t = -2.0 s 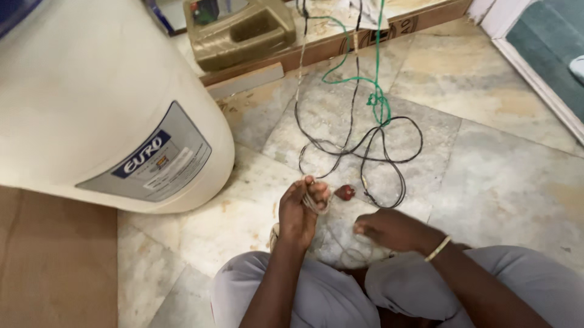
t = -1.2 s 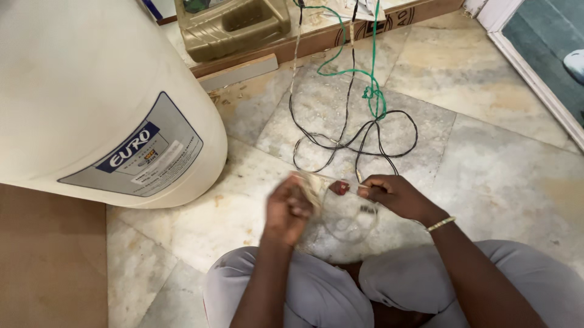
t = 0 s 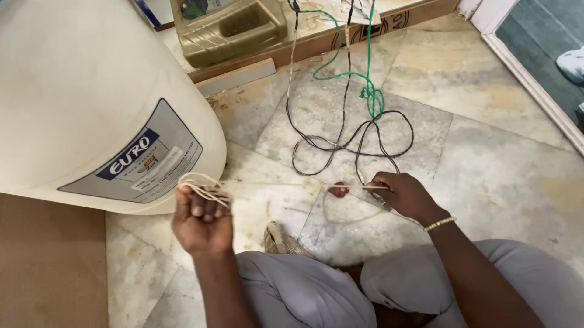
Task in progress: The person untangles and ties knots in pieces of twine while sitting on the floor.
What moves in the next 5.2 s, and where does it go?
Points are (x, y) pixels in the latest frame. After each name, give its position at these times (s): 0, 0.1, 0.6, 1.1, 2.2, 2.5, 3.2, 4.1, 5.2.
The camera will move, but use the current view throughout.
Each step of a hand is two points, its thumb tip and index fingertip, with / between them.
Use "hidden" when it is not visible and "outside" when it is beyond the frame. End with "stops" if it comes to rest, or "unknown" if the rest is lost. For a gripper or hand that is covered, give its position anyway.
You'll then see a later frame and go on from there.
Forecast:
beige twine: (206, 190) (208, 194) (343, 225) (256, 180) (288, 185) (271, 177) (320, 202) (273, 154) (289, 158)
red plumb bob: (339, 190) (339, 190) (339, 190) (339, 190) (339, 190) (339, 190) (339, 190) (339, 190) (329, 208)
small metal cylinder: hidden hidden (371, 219) (351, 196) (350, 208) (346, 226) (362, 221) hidden hidden
left hand: (188, 189)/(194, 194) (175, 192)/(186, 193) (338, 218)/(344, 213) (246, 173)/(255, 173) (260, 173)/(273, 181) (263, 169)/(266, 171) (336, 209)/(332, 200) (282, 150)/(279, 157) (264, 147)/(275, 154)
right hand: (370, 189)/(372, 188) (363, 191)/(370, 193) (375, 186)/(376, 186) (359, 208)/(356, 205) (351, 203)/(356, 203) (340, 218)/(341, 218) (353, 213)/(351, 206) (339, 195)/(333, 195) (327, 199)/(324, 195)

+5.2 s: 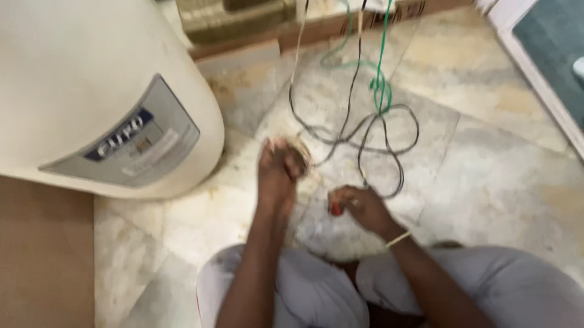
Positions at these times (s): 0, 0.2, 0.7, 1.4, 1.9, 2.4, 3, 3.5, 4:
beige twine: (299, 153) (275, 155) (264, 150) (282, 163) (143, 200) (121, 255) (159, 242) (160, 248) (157, 249)
red plumb bob: (336, 208) (341, 212) (340, 214) (338, 218) (344, 218) (344, 218) (368, 223) (361, 225) (360, 222)
small metal cylinder: hidden (333, 198) (330, 202) (332, 199) (387, 170) (386, 172) hidden hidden hidden
left hand: (274, 141)/(286, 149) (258, 140)/(263, 150) (240, 137)/(248, 148) (282, 161)/(273, 163) (126, 189)/(132, 187) (59, 218)/(42, 227) (338, 184)/(337, 181) (351, 201)/(351, 189) (342, 191)/(342, 193)
right hand: (336, 199)/(332, 194) (344, 198)/(339, 202) (333, 214)/(326, 200) (337, 204)/(331, 200) (385, 178)/(385, 175) (387, 180)/(386, 174) (359, 198)/(357, 192) (356, 201)/(354, 192) (353, 202)/(350, 199)

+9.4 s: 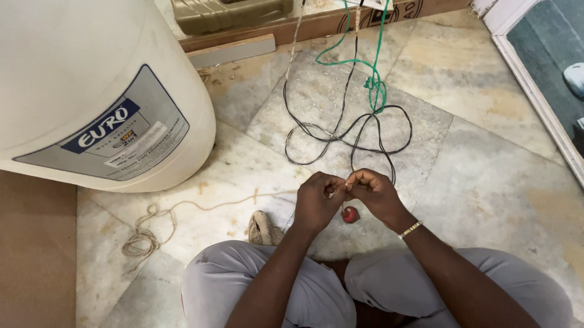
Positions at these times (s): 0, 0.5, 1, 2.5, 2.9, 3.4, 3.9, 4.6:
beige twine: (144, 239) (145, 238) (142, 238) (138, 240) (138, 241) (137, 243) (132, 237) (142, 239)
small metal cylinder: hidden hidden hidden hidden hidden hidden (327, 199) (316, 206)
left hand: (345, 187)/(342, 184) (341, 196)/(343, 190) (338, 189)/(340, 184) (340, 185)/(340, 178) (339, 187)/(338, 183) (339, 192)/(334, 188) (322, 176)/(318, 174) (278, 202)/(276, 184)
right hand: (349, 186)/(347, 186) (353, 192)/(355, 190) (350, 190)/(350, 186) (348, 187)/(342, 183) (348, 185)/(344, 183) (343, 190)/(345, 188) (346, 229)/(338, 204) (358, 214)/(366, 209)

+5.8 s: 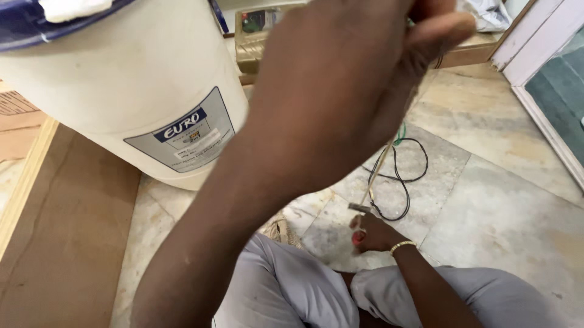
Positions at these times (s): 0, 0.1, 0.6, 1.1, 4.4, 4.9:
beige twine: (376, 173) (379, 176) (304, 133) (225, 141) (316, 85) (314, 92)
red plumb bob: (358, 239) (349, 238) (308, 238) (285, 228) (364, 188) (363, 192)
small metal cylinder: (360, 208) (355, 234) (326, 199) (344, 101) hidden hidden
left hand: (461, 22)/(415, 33) (489, 28)/(443, 22) outside (105, 180)/(89, 175) (241, 157)/(256, 163) (243, 157)/(255, 163)
right hand: (359, 251)/(361, 237) (342, 234)/(346, 213) (317, 211)/(318, 201) (317, 117)/(324, 101) unknown

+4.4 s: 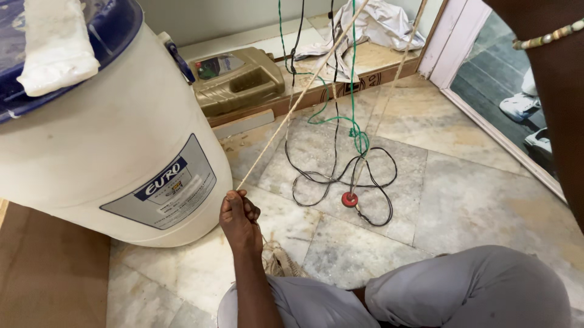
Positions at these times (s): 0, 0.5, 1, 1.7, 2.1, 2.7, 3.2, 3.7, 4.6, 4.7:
beige twine: (290, 111) (289, 118) (344, 93) (359, 155) (270, 251) (256, 184) (266, 253) (262, 246) stops
red plumb bob: (349, 199) (349, 202) (344, 218) (347, 221) (347, 221) (341, 240) (335, 256) hidden hidden hidden
small metal cylinder: hidden hidden hidden (392, 138) (335, 211) (322, 223) hidden hidden hidden hidden
left hand: (230, 192)/(245, 195) (231, 191)/(244, 196) (248, 192)/(230, 191) (347, 168)/(355, 168) (236, 154)/(251, 170) (177, 144)/(193, 154) (325, 215)/(317, 199) (336, 217)/(334, 220) (341, 222)/(337, 223) (339, 222)/(336, 222)

